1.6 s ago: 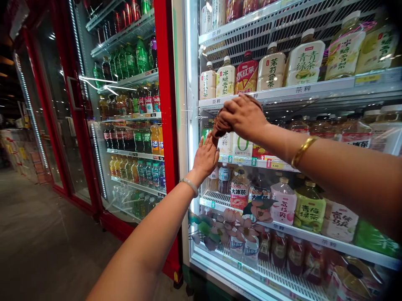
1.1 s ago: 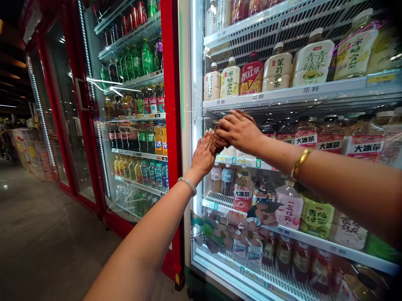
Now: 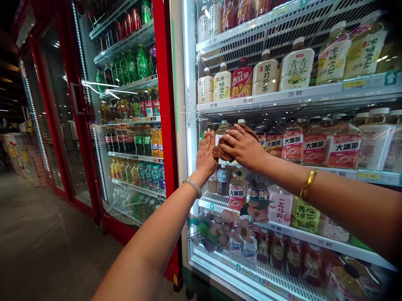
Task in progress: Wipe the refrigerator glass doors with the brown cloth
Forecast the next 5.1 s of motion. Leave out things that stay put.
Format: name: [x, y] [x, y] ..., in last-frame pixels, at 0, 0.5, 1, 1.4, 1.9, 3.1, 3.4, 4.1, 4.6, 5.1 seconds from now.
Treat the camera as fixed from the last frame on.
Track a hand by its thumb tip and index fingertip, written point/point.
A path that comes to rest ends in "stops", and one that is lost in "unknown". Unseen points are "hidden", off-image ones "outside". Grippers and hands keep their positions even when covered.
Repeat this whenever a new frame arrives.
brown cloth: [234, 142] [245, 139] [257, 128] [256, 142] [267, 155] [292, 160] [308, 128] [342, 135] [388, 131] outside
left hand: [217, 149]/[214, 132] [220, 150]/[215, 133] [225, 152]/[219, 135] [231, 153]/[224, 136] [245, 161]/[246, 141] [261, 160]/[254, 139] [280, 161]/[276, 137] [311, 165]/[303, 140] [350, 161]/[345, 132] [380, 161]/[385, 125]
right hand: [228, 149]/[221, 145] [239, 144]/[231, 140] [250, 133]/[240, 129] [254, 143]/[243, 140] [262, 160]/[251, 157] [290, 163]/[277, 159] [304, 136]/[290, 131] [337, 142]/[322, 133] [382, 140]/[362, 130] outside

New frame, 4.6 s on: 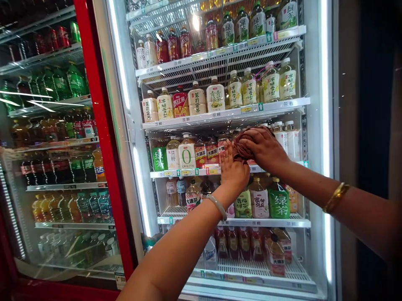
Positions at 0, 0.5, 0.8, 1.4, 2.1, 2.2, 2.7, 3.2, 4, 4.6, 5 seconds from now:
brown cloth: [250, 144] [272, 141] [283, 162] [300, 162] [311, 166] [315, 152] [328, 192] [331, 201] [308, 227] [283, 227] [271, 202]
left hand: [241, 164]/[236, 145] [254, 162]/[251, 139] [262, 173]/[259, 152] [278, 169]/[272, 148] [290, 179]/[285, 156] [292, 177]/[290, 153] [301, 200]/[298, 177] [307, 211]/[302, 189] [279, 219]/[280, 199] [261, 212]/[261, 194] [251, 210]/[253, 194]
right hand: [249, 149]/[240, 144] [269, 147]/[260, 141] [282, 166]/[271, 159] [297, 168]/[289, 159] [312, 168]/[303, 161] [312, 154]/[306, 147] [327, 194]/[318, 185] [325, 204]/[320, 193] [304, 228]/[300, 217] [276, 224]/[277, 213] [260, 205]/[262, 196]

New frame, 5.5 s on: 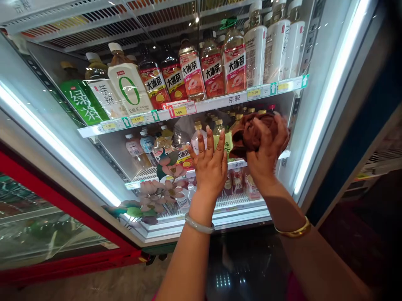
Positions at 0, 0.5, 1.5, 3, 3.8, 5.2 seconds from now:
brown cloth: [255, 135] [243, 159] [220, 158] [183, 179] [155, 162] [123, 165]
left hand: [222, 153]/[223, 132] [214, 161]/[218, 139] [188, 169]/[188, 148] [154, 177]/[151, 157] [138, 179]/[130, 158] [105, 192]/[98, 168]
right hand: [253, 146]/[254, 124] [237, 166]/[228, 157] [214, 170]/[205, 159] [180, 187]/[167, 180] [159, 175]/[138, 168] [119, 179]/[104, 173]

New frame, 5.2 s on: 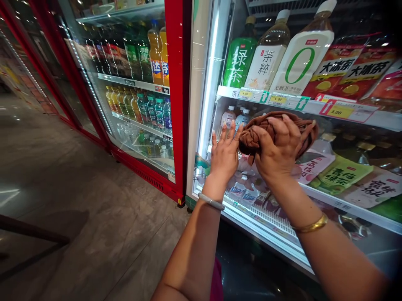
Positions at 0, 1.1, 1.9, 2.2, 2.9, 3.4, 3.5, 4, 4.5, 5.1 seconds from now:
brown cloth: [276, 135] [253, 115] [251, 149] [268, 142] [305, 142] [318, 163] [338, 153] [358, 172] [366, 192] [388, 197]
left hand: [232, 146]/[242, 125] [214, 146]/[220, 124] [223, 151]/[228, 129] [228, 154]/[238, 131] [246, 155]/[257, 131] [268, 159]/[284, 137] [274, 160]/[291, 138] [296, 164]/[317, 139] [320, 169]/[338, 144] [336, 173]/[364, 148]
right hand: [257, 144]/[252, 132] [233, 122]/[230, 116] [239, 157]/[230, 151] [254, 151]/[246, 142] [284, 156]/[281, 142] [297, 171]/[294, 160] [310, 162]/[312, 148] [327, 178]/[332, 163] [331, 193]/[343, 182] [353, 199]/[370, 185]

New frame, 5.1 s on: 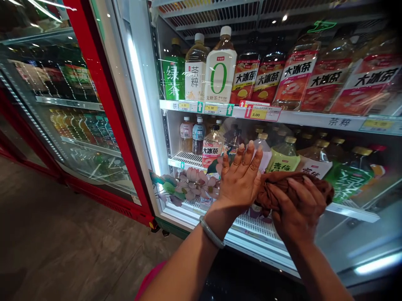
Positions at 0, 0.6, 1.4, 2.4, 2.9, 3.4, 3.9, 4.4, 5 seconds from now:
brown cloth: [293, 191] [334, 193] [401, 196] outside outside outside outside outside [393, 265]
left hand: [256, 174]/[260, 149] [287, 182]/[301, 158] [334, 202]/[351, 175] [372, 219]/outside [380, 228]/outside outside outside [394, 277]/outside [384, 273]/outside
right hand: [276, 196]/[275, 182] [307, 199]/[308, 193] [375, 201]/[375, 183] outside outside outside outside outside [396, 276]/outside

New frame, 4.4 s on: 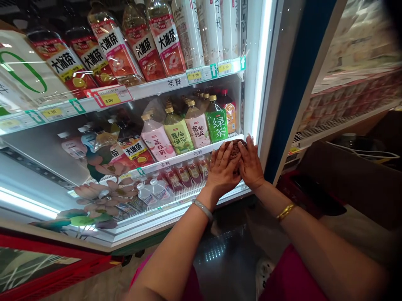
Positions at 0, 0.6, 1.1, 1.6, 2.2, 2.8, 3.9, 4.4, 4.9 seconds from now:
brown cloth: [236, 155] [234, 164] [237, 160] [231, 174] [237, 170] [231, 177] [198, 177] [187, 179] [178, 190]
left hand: [238, 170]/[240, 153] [234, 171]/[240, 163] [232, 168]/[237, 153] [223, 180]/[233, 169] [223, 178]/[232, 167] [221, 184]/[230, 172] [184, 189]/[191, 175] [176, 192]/[179, 178] [170, 201]/[168, 193]
right hand: [239, 159]/[238, 142] [237, 169]/[238, 151] [236, 163]/[236, 147] [232, 179]/[231, 163] [228, 176]/[232, 160] [227, 181]/[228, 165] [193, 187]/[186, 171] [183, 189]/[176, 173] [174, 198]/[165, 186]

